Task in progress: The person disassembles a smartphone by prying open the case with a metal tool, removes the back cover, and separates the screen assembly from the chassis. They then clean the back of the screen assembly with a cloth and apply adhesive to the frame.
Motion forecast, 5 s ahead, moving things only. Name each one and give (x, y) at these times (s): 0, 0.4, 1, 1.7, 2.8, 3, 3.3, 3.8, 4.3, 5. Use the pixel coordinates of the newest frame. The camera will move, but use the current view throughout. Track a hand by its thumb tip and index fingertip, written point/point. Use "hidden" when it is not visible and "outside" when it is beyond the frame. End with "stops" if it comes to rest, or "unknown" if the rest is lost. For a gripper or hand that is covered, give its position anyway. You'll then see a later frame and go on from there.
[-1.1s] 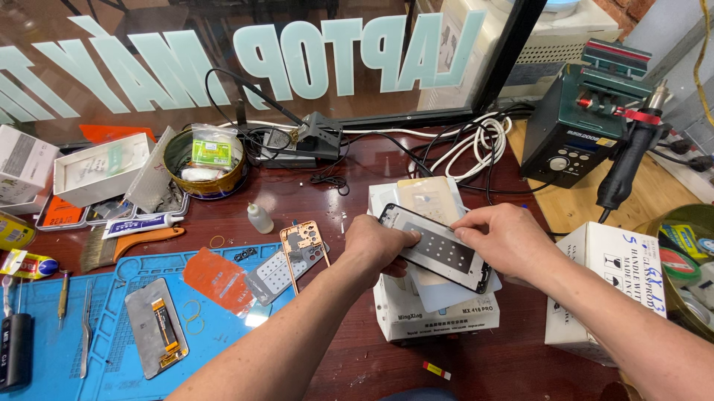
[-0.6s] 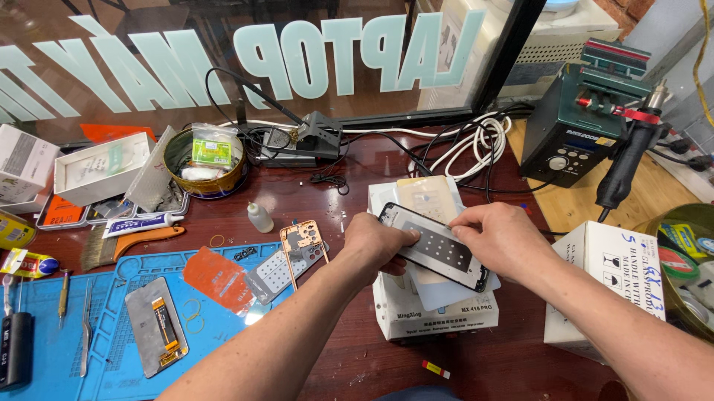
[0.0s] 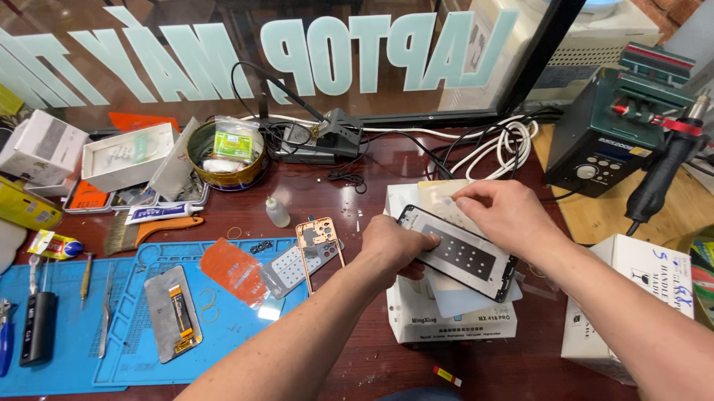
black phone chassis with silver plate: (455, 252) (456, 253) (470, 254) (439, 249) stops
yellow spray can: hidden hidden hidden outside outside outside outside outside outside (129, 115)
small white cloth: hidden hidden hidden (342, 231) hidden hidden hidden hidden outside (227, 172)
left hand: (436, 240)/(417, 246) (414, 232)/(406, 234) (417, 231)/(412, 235) (341, 252)/(344, 240) (131, 262)/(128, 265) (94, 256)/(93, 258) outside outside outside (80, 71)/(47, 37)
right hand: (456, 203)/(454, 197) (484, 208)/(485, 211) (519, 212)/(521, 204) (338, 229)/(340, 234) (238, 296)/(251, 284) (150, 266)/(162, 256) (27, 251)/(44, 249) outside outside (221, 166)/(228, 157)

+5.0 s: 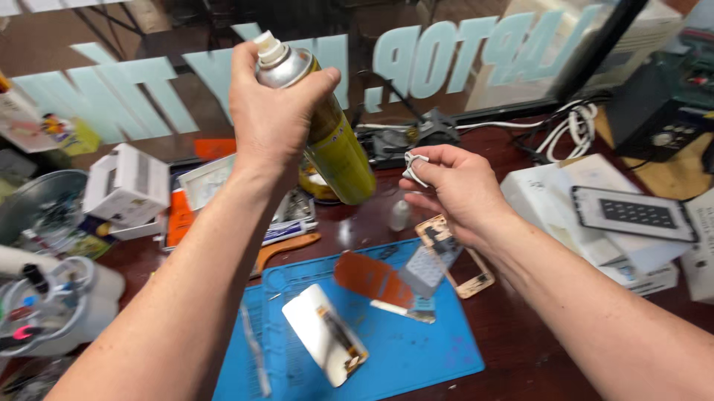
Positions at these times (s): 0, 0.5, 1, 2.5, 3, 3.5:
black phone chassis with silver plate: (633, 213) (633, 213) (633, 213) (658, 205) (636, 208) (637, 208)
yellow spray can: (321, 125) (477, 153) (466, 165) (485, 154) stops
small white cloth: (415, 169) (515, 126) (495, 112) (597, 175) hidden hidden
left hand: (332, 78)/(283, 49) (511, 130)/(467, 94) (490, 151)/(463, 118) (640, 228)/(632, 221) (640, 234)/(613, 227) (635, 235)/(612, 230)
right hand: (416, 163)/(409, 156) (515, 116)/(509, 112) (502, 115)/(497, 103) (603, 176)/(596, 169) (619, 190)/(613, 187) (599, 192)/(591, 189)

